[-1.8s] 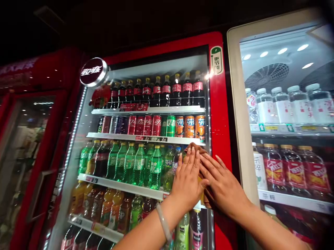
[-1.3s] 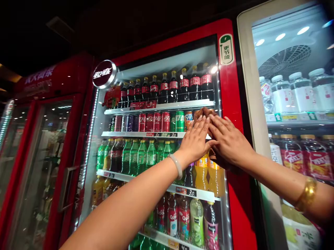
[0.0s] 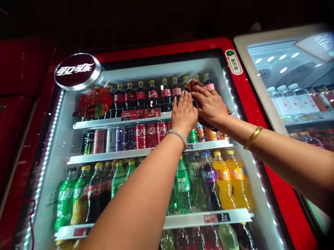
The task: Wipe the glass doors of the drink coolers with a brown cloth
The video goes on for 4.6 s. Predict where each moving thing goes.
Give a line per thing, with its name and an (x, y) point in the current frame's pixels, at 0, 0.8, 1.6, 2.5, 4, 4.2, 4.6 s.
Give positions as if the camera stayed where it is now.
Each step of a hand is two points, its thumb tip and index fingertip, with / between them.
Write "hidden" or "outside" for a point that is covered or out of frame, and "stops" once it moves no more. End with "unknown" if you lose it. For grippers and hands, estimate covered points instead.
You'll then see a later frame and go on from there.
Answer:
brown cloth: (197, 94) (204, 96) (194, 109) hidden (125, 112) (100, 133) (89, 135)
left hand: (194, 108)/(191, 94) (192, 107)/(188, 94) (180, 109)/(176, 96) (135, 115)/(134, 101) (95, 126)/(100, 111) (89, 128)/(96, 113) (71, 129)/(79, 115)
right hand: (200, 103)/(194, 92) (203, 100)/(202, 89) (192, 109)/(185, 97) unknown

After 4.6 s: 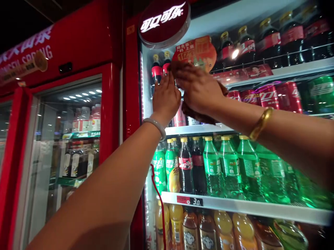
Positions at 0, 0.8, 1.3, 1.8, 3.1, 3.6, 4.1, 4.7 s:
brown cloth: (193, 94) (178, 88) (161, 100) (162, 112) (163, 127) hidden hidden (171, 143)
left hand: (177, 86)/(174, 72) (157, 95)/(151, 78) (141, 95)/(127, 82) (146, 99)/(134, 83) (140, 120)/(130, 106) (144, 131)/(138, 117) (147, 137)/(143, 122) (152, 141)/(147, 121)
right hand: (187, 85)/(179, 76) (168, 89)/(161, 80) (148, 93)/(143, 89) (135, 105)/(126, 98) (146, 125)/(139, 122) unknown

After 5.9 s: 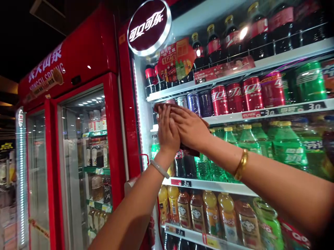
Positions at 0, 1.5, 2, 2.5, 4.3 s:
brown cloth: (180, 125) (225, 117) (227, 117) (231, 110) hidden
left hand: (174, 121)/(172, 105) (189, 113)/(187, 99) (185, 115)/(184, 97) (185, 115)/(184, 98) (214, 137)/(219, 119)
right hand: (172, 128)/(166, 120) (218, 113)/(207, 110) (219, 115)/(209, 111) (227, 102)/(217, 96) unknown

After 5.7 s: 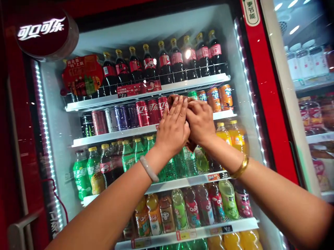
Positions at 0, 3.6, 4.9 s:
left hand: (185, 125)/(188, 102) (234, 174)/(229, 151) (183, 189)/(175, 165)

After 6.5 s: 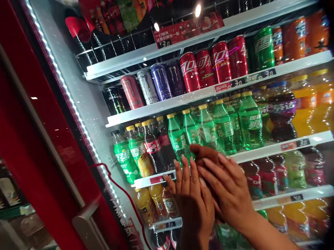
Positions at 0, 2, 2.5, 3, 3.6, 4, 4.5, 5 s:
brown cloth: (206, 160) (148, 203) (142, 208) (141, 218) (169, 214) (174, 218) (205, 214) (230, 198)
left hand: (197, 183)/(195, 161) (146, 224)/(134, 207) (140, 227)/(129, 210) (148, 235)/(134, 215) (165, 235)/(156, 215) (174, 239)/(164, 218) (199, 237)/(189, 214) (206, 223)/(197, 207)
right hand: (211, 181)/(206, 168) (155, 227)/(146, 217) (144, 230)/(137, 218) (146, 240)/(137, 230) (169, 232)/(161, 222) (180, 234)/(171, 222) (206, 230)/(199, 218) (228, 214)/(221, 204)

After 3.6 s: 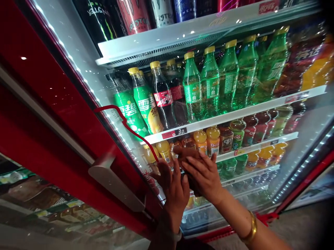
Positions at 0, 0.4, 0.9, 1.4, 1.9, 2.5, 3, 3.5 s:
brown cloth: (187, 158) (191, 161) (219, 154) (240, 140) (252, 138) (282, 116) (288, 114) (302, 109)
left hand: (181, 175)/(173, 161) (191, 175)/(184, 161) (213, 171)/(206, 155) (214, 162)/(211, 151) (252, 165)/(247, 148) (268, 153)/(267, 136) (290, 144)/(288, 125) (303, 144)/(293, 124)
right hand: (188, 171)/(181, 164) (198, 171)/(190, 163) (220, 165)/(213, 158) (237, 152)/(235, 145) (257, 152)/(249, 143) (275, 137)/(282, 125) (287, 135)/(298, 124) (290, 134)/(306, 120)

